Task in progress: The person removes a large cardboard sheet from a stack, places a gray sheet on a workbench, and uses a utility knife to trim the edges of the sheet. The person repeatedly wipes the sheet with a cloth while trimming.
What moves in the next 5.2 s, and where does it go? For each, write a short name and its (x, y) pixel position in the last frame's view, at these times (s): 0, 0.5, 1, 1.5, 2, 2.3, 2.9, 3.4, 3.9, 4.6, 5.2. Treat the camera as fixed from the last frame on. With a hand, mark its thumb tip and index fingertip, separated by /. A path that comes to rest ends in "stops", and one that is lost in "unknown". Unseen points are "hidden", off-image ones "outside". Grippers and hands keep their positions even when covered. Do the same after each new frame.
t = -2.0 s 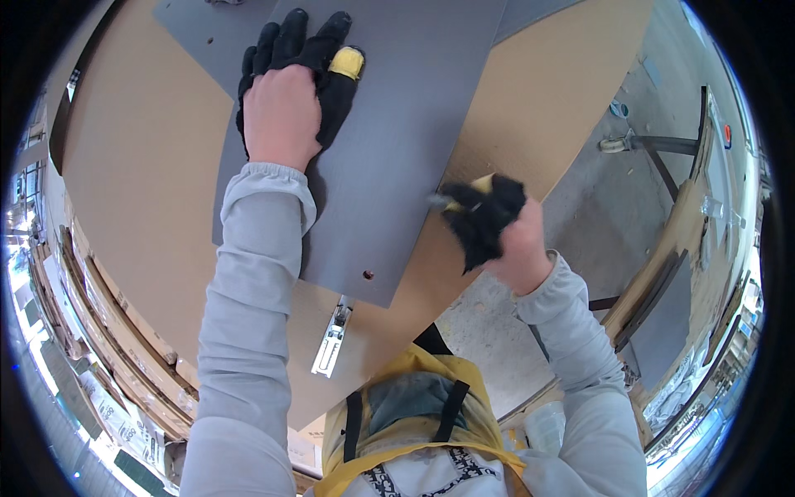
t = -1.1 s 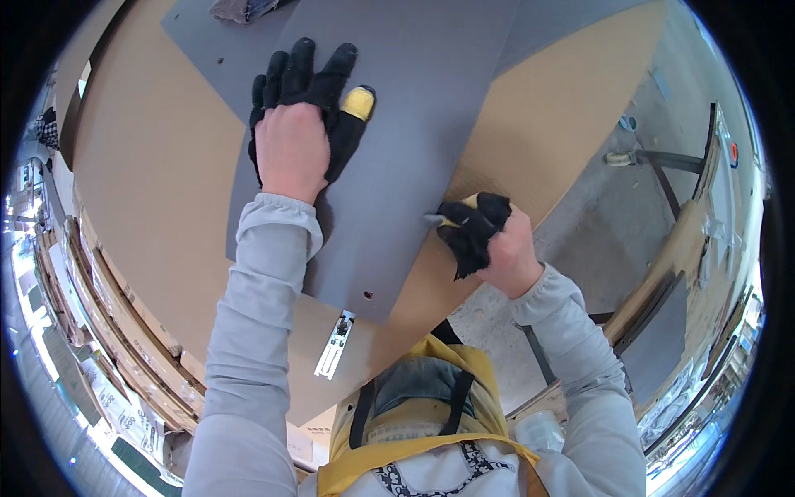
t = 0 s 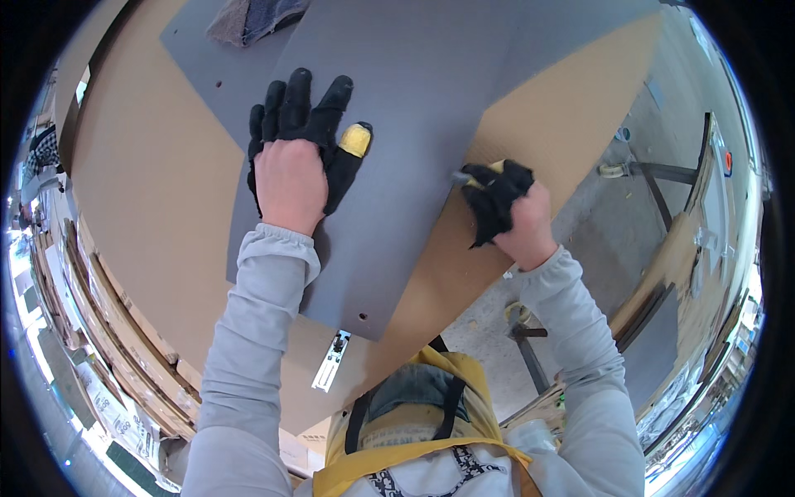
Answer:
narrow gray panel: (379, 140) (381, 133) (384, 127) (383, 124) (381, 115) (383, 109) (396, 89) (395, 89) (393, 84) (396, 81) hidden
small scraper blade: (461, 178) (465, 175) (472, 159) (468, 157) (473, 140) (480, 124) (506, 77) (510, 64) (498, 76) (524, 25) (514, 29)
left hand: (311, 153)/(310, 155) (309, 168)/(309, 170) (313, 168)/(317, 155) (306, 178)/(307, 180) (301, 184)/(302, 180) (301, 181)/(309, 155) (323, 140)/(313, 93) (305, 142)/(282, 99) (309, 144)/(283, 95) (303, 145)/(280, 103) unknown
right hand: (471, 204)/(471, 180) (481, 193)/(479, 167) (485, 185)/(484, 156) (486, 174)/(484, 147) (495, 152)/(493, 127) (507, 154)/(500, 122) (514, 109)/(511, 83) (525, 88)/(522, 65) (527, 88)/(520, 63) (539, 47)/(533, 24) (546, 40)/(534, 18)

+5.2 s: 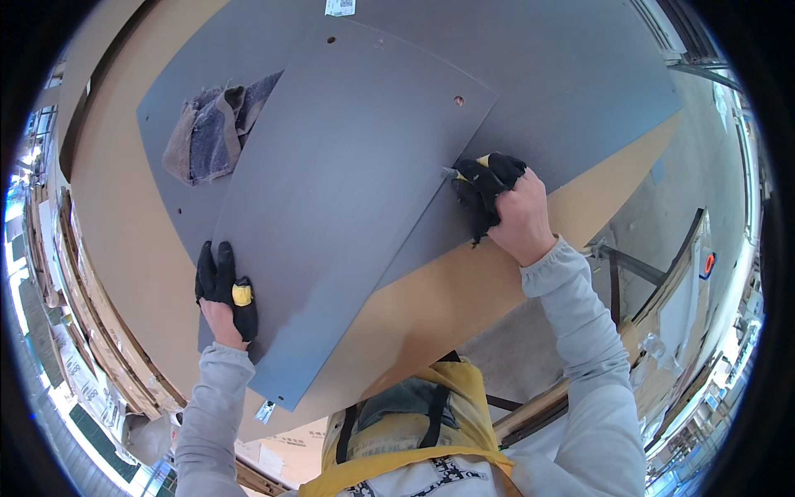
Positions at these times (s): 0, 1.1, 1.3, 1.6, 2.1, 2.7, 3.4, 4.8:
narrow gray panel: hidden (333, 209) (331, 209) (332, 209) (332, 210) (326, 213) (300, 265) (305, 276)
small scraper blade: (451, 173) (493, 115) (497, 108) (481, 128) (456, 165) (509, 80) (324, 361) (306, 398)
silver utility knife: (266, 411) (266, 411) (266, 411) (266, 411) (266, 411) (266, 411) (266, 411) (286, 400)
right hand: (486, 185)/(478, 161) (505, 145)/(509, 127) (500, 143)/(503, 121) (492, 156)/(499, 141) (480, 195)/(479, 172) (500, 111)/(500, 100) (340, 381)/(342, 380) (320, 419)/(310, 407)

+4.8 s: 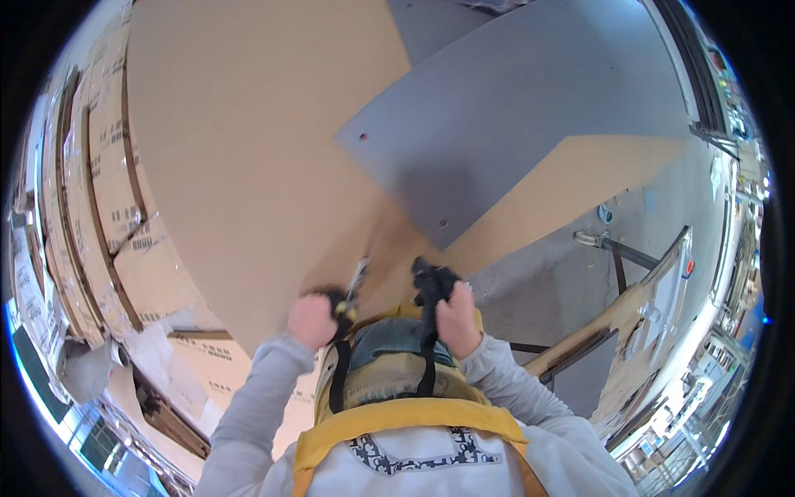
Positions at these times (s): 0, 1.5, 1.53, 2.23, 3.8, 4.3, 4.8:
narrow gray panel: (522, 106) (533, 82) (535, 83) (510, 111) (539, 80) (509, 93) (510, 83)
small scraper blade: (419, 262) (429, 48) (430, 47) hidden hidden hidden hidden
silver utility knife: (355, 283) (620, 146) (618, 150) (428, 296) (628, 127) (628, 160) (577, 40)
left hand: (340, 315)/(333, 309) (430, 79)/(436, 60) (431, 79)/(436, 61) (451, 71)/(450, 53) (539, 131)/(551, 111) (557, 32)/(551, 35) (419, 130)/(413, 103)
right hand: (430, 294)/(421, 276) (616, 112)/(608, 100) (614, 117)/(604, 104) (429, 301)/(419, 284) (634, 125)/(626, 117) (632, 154)/(626, 148) (585, 58)/(585, 58)

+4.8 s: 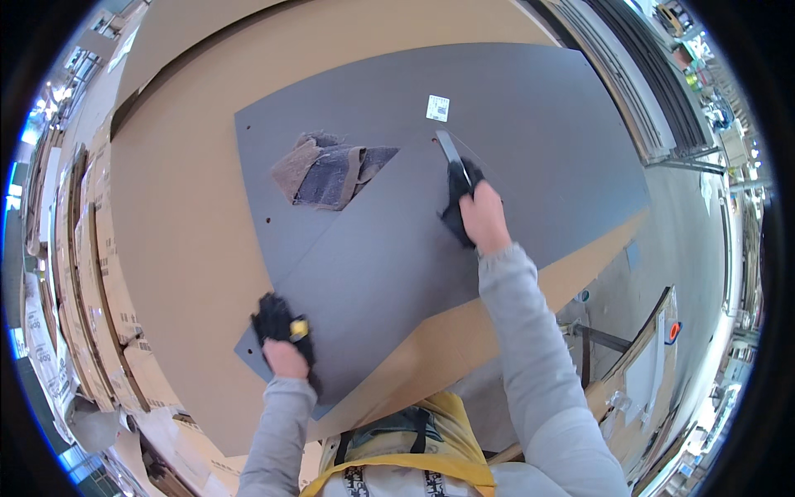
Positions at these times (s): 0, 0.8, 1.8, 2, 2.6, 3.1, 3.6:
silver utility knife: (461, 171) (455, 149) (452, 156) (450, 158) (446, 164) (440, 167) (437, 171)
left hand: (296, 329)/(286, 311) (252, 352)/(238, 341) stops
right hand: (467, 196)/(472, 193) (461, 171)/(468, 170) (456, 179)/(467, 178) (454, 179)/(464, 177) (453, 187)/(463, 185) (451, 190)/(460, 188) (449, 192)/(459, 189)

